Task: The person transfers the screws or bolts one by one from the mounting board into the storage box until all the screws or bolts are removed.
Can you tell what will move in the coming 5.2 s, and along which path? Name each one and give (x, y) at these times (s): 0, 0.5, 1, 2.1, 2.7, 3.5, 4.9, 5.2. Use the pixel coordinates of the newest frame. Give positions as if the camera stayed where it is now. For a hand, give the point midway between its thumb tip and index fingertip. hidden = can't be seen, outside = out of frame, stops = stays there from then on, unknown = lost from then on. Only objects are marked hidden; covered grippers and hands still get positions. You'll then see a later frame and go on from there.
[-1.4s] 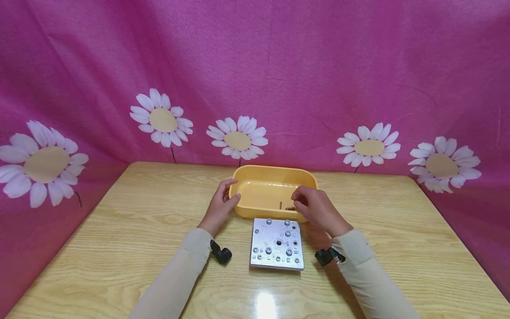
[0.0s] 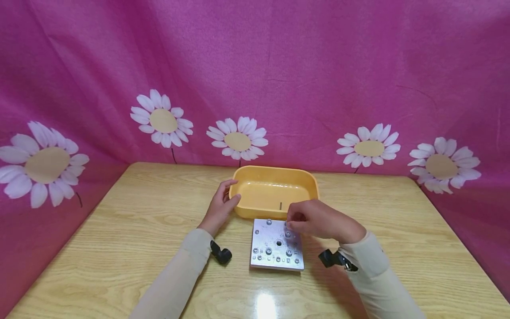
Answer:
right hand: (290, 224) (289, 232) (298, 248) (299, 256) (299, 257) (298, 256) (298, 250) (297, 249)

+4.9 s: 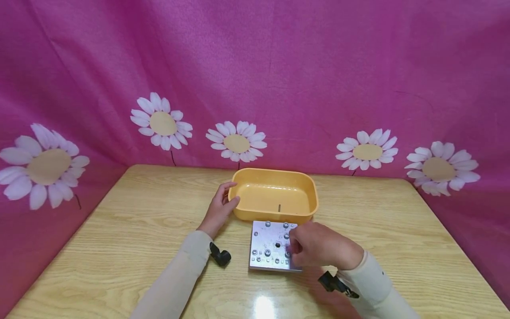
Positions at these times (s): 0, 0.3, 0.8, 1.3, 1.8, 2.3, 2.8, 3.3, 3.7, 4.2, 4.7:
small silver screw: hidden hidden hidden hidden hidden (292, 243) (287, 217) (284, 204) (283, 202) (283, 206) (284, 209)
right hand: (297, 253) (296, 251) (301, 256) (300, 255) (297, 249) (298, 235) (294, 213) (289, 200) (286, 199) (285, 201) (285, 204)

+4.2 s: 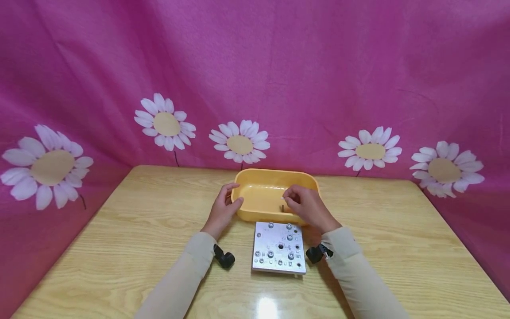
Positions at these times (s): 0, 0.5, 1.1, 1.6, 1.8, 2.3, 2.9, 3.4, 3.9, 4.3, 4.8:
small silver screw: (284, 201) (285, 205) (274, 208) stops
right hand: (286, 198) (286, 201) (286, 199) (287, 199) (286, 198) (288, 199) (283, 224) (286, 242) (283, 253) (281, 259) (282, 260)

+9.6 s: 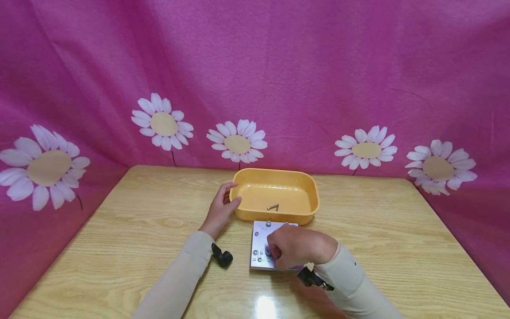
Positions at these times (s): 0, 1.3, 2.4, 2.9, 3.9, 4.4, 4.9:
small silver screw: hidden hidden (269, 222) (272, 207) (283, 203) stops
right hand: (280, 257) (277, 245) (272, 220) (277, 205) (286, 199) stops

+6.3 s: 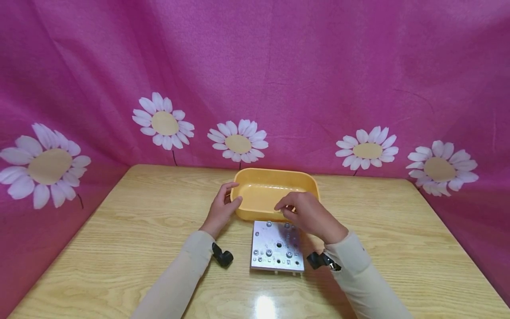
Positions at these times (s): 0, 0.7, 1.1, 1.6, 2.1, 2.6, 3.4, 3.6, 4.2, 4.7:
right hand: (281, 209) (269, 237) (265, 244) (262, 252) (262, 255) (263, 254) (263, 255) (263, 254) stops

